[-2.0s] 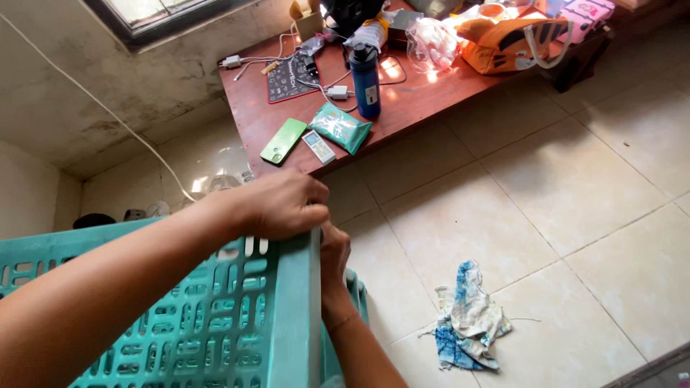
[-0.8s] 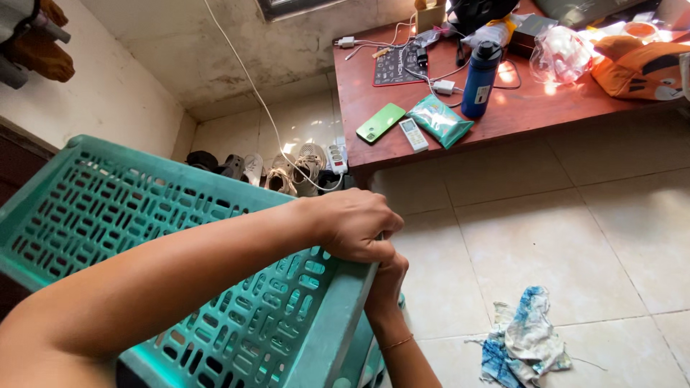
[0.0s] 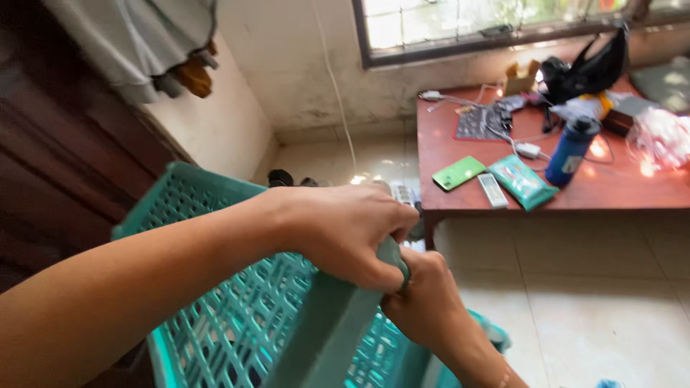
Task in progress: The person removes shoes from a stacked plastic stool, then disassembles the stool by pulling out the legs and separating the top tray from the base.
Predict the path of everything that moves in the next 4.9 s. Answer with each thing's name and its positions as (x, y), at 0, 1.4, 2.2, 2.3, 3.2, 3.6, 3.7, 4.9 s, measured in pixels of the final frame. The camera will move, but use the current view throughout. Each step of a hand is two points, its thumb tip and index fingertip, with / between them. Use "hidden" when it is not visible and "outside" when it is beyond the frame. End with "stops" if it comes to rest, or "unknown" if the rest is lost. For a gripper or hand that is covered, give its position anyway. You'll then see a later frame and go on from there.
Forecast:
teal perforated top tray with corner caps: (232, 296) (279, 233) (344, 217) (351, 215) (325, 219) (308, 227) (308, 228) (272, 264)
teal stacked plastic rack base: (394, 356) (432, 356) (455, 357) (456, 356) (458, 372) outside outside (308, 327)
left hand: (388, 282)/(381, 242) (484, 249)/(469, 239) (525, 257)/(502, 253) (527, 256)/(504, 252) (469, 379)/(484, 348) (500, 385)/(452, 334) (509, 347)/(459, 311) (455, 354)/(453, 324)
right hand: (389, 286)/(385, 270) (441, 252)/(441, 251) (473, 266)/(473, 269) (473, 266)/(475, 270) (464, 277)/(470, 281) (483, 299)/(474, 271) (502, 291)/(488, 265) (394, 333)/(429, 334)

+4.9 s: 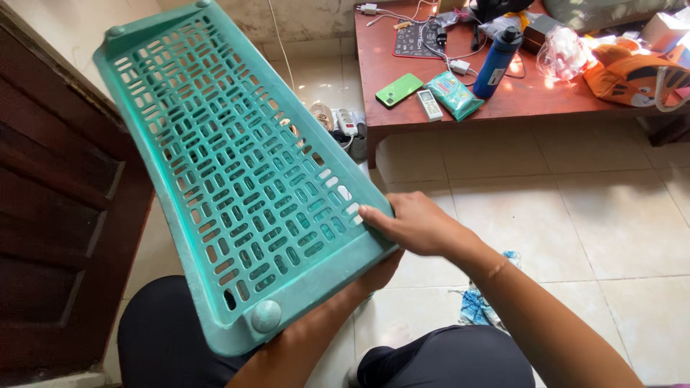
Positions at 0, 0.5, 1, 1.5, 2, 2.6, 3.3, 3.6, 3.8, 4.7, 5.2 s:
teal perforated top tray with corner caps: (232, 162) (252, 147) (219, 145) (221, 151) (220, 166) (243, 159) (313, 151) (369, 151) (420, 122) (425, 143) (411, 133)
teal stacked plastic rack base: (270, 232) (282, 219) (242, 298) (247, 310) (256, 245) (235, 337) (247, 226) (256, 215) (262, 197) (288, 197) (264, 204)
teal plastic leg tube: hidden hidden hidden hidden hidden hidden (269, 313) (282, 308) (297, 297) (329, 300) (327, 309)
left hand: (403, 238)/(402, 216) (403, 264)/(395, 222) (373, 250)/(370, 204) (382, 260)/(372, 215) (385, 257)/(387, 244) (370, 246)/(356, 248) (366, 298)/(354, 263) (366, 283)/(356, 246) (376, 271)/(362, 231) (245, 198)/(239, 210) (220, 216)/(227, 216)
right hand: (360, 216)/(386, 220) (369, 272)/(332, 217) (325, 254)/(277, 203) (329, 268)/(289, 202) (323, 215)/(341, 211) (357, 118)/(363, 136) (422, 129)/(416, 119) (510, 123)/(512, 100) (553, 140)/(559, 114) (528, 227)/(548, 200) (481, 220)/(500, 195)

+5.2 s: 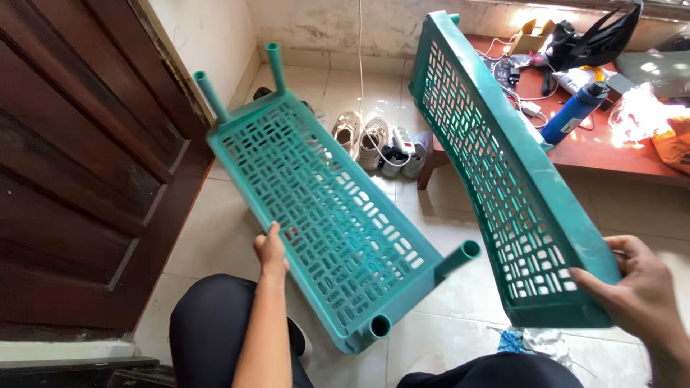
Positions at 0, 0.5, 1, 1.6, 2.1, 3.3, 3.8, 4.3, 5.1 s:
teal perforated top tray with corner caps: (501, 172) (507, 176) (491, 150) (455, 156) (464, 200) (483, 219) (471, 222) (462, 225) (466, 229)
teal stacked plastic rack base: (323, 216) (264, 201) (255, 163) (283, 160) stops
teal plastic leg tube: (373, 331) (377, 248) (377, 160) (420, 142) stops
left hand: (275, 221)/(280, 222) (240, 232)/(247, 231) (255, 187)/(255, 198) (460, 164)/(441, 136) (436, 255)/(439, 223) (487, 287)/(479, 222) (494, 277)/(503, 235) (481, 284)/(498, 241) (476, 295)/(486, 253)
right hand: (573, 271)/(592, 249) (553, 270)/(576, 256) (493, 289)/(523, 278) (439, 307)/(462, 297) (520, 247)/(518, 245) (542, 258)/(500, 245) (496, 291)/(496, 290) (498, 287)/(500, 280) (474, 308)/(469, 303)

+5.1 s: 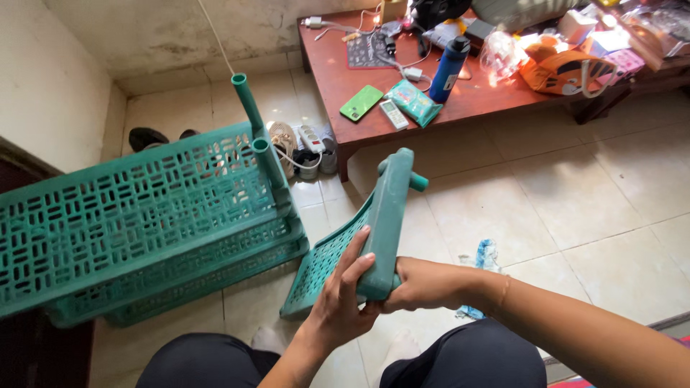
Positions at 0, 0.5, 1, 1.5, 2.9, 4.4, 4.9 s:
teal perforated top tray with corner caps: (354, 232) (357, 229) (320, 206) (345, 198) (351, 232) (417, 226) (433, 201)
left hand: (382, 294)/(370, 257) (382, 292)/(380, 252) (326, 251)/(309, 212) (302, 233)/(268, 196) (287, 250)/(276, 212) (350, 249)/(349, 244) (383, 215)/(379, 210)
right hand: (383, 309)/(379, 303) (398, 283)/(405, 284) (403, 251)/(425, 257) (329, 241)/(334, 234) (398, 186)/(399, 164) (459, 223)/(453, 226) (429, 216)/(441, 225)

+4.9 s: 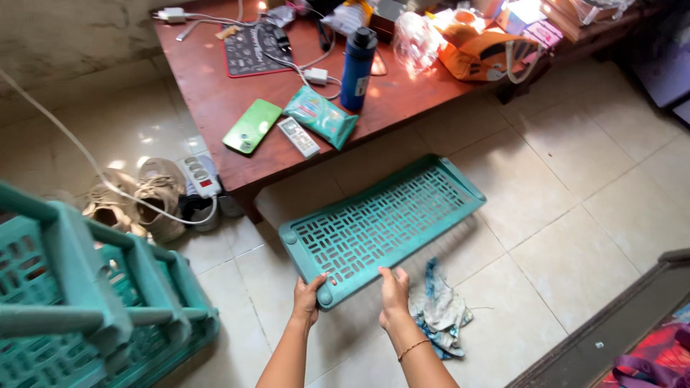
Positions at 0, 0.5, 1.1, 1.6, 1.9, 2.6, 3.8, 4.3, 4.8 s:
teal perforated top tray with corner caps: (383, 228) (387, 223) (389, 227) (394, 209) stops
teal plastic leg tube: (43, 320) (43, 320) (43, 320) (43, 320) (43, 320) outside outside outside outside
left hand: (325, 275)/(319, 265) (330, 279)/(320, 277) (331, 291)/(296, 281) (280, 326)/(252, 306) outside outside outside/(178, 385) outside/(174, 382) outside/(178, 379)
right hand: (381, 268)/(398, 268) (377, 267)/(391, 263) (372, 270)/(386, 264) (321, 298)/(319, 290) (244, 327)/(234, 312) outside/(151, 359) outside outside outside

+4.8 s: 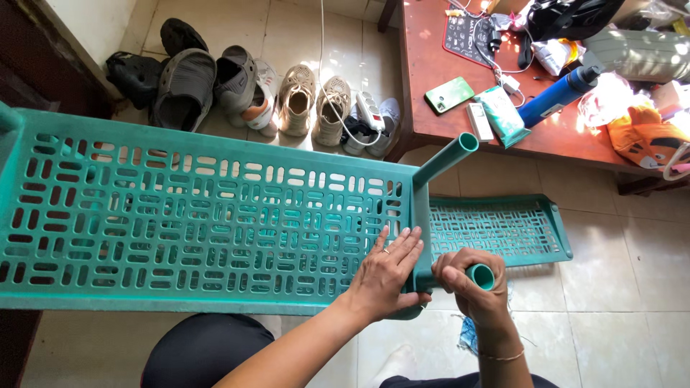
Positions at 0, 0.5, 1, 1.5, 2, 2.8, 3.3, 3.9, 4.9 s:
teal plastic leg tube: (451, 278) (450, 277) (449, 274) (451, 273) (447, 279) (449, 269) (454, 269) (483, 262) (426, 297)
left hand: (425, 300)/(418, 242) (425, 296)/(424, 246) (424, 297)/(429, 253) (425, 297)/(428, 253) (417, 295)/(425, 251) (422, 295)/(422, 250) (426, 294)/(428, 250) (426, 298)/(424, 249) (413, 309)/(414, 248)
right hand: (448, 273)/(457, 286) (451, 255)/(454, 262) (447, 256)/(450, 268) (448, 279)/(449, 265) (442, 249)/(441, 263) (452, 277)/(472, 246) (455, 255)/(465, 267) (524, 270)/(514, 266) (436, 304)/(431, 307)

